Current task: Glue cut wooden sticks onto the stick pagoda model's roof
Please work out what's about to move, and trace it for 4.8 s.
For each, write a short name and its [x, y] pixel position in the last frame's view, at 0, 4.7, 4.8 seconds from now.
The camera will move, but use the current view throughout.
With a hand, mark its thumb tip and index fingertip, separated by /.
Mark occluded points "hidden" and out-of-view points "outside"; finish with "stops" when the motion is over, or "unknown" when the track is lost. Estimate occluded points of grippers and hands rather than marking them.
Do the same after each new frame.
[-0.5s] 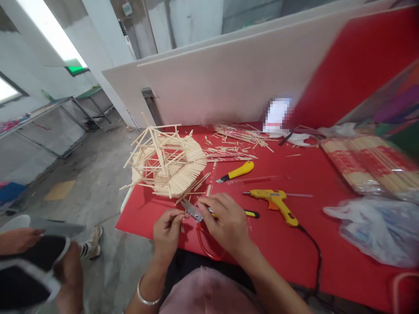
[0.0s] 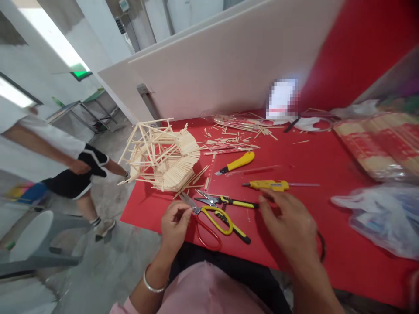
yellow hot glue gun: [270, 187] [237, 131] [214, 134]
left hand: [190, 208]/[191, 214] [163, 190]/[156, 182] [162, 190]/[155, 182]
right hand: [265, 198]/[261, 190] [217, 166]/[239, 155] [194, 166]/[221, 157]

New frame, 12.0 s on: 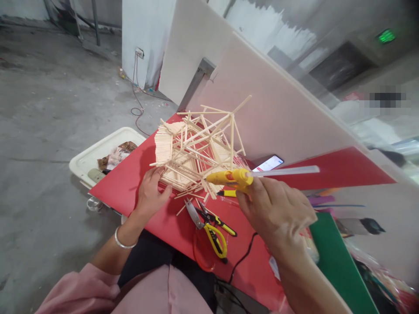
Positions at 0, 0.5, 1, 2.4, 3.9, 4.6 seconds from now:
wooden stick pagoda model: [196, 153] [190, 155] hidden [239, 178] [182, 150] [184, 145]
yellow hot glue gun: [232, 178] [257, 186] [300, 233] [256, 225] hidden [265, 246]
right hand: [246, 186]/[246, 179] [248, 192]/[269, 194] [276, 235]/[285, 245] [256, 242]/[249, 233] unknown

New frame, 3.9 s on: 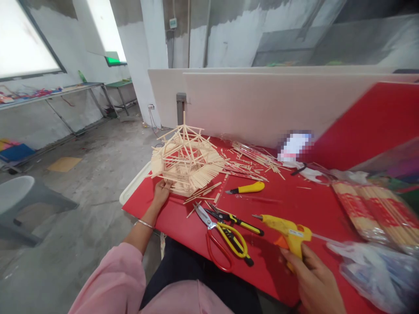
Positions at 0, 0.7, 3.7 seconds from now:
wooden stick pagoda model: [185, 163] [184, 159] [171, 171]
yellow hot glue gun: hidden [296, 239] [413, 184]
left hand: [173, 179]/[173, 183] [167, 170]/[169, 177] [193, 126]/[181, 122]

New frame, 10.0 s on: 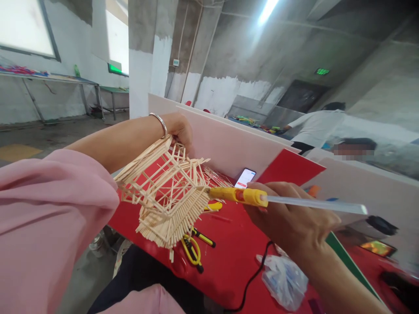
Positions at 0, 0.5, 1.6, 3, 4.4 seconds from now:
yellow hot glue gun: [241, 196] [238, 195] [240, 196] [243, 198] [276, 170]
right hand: [249, 189]/[254, 189] [244, 189]/[244, 184] [249, 192]/[248, 187] [252, 193]/[249, 188] [278, 175]/[269, 187]

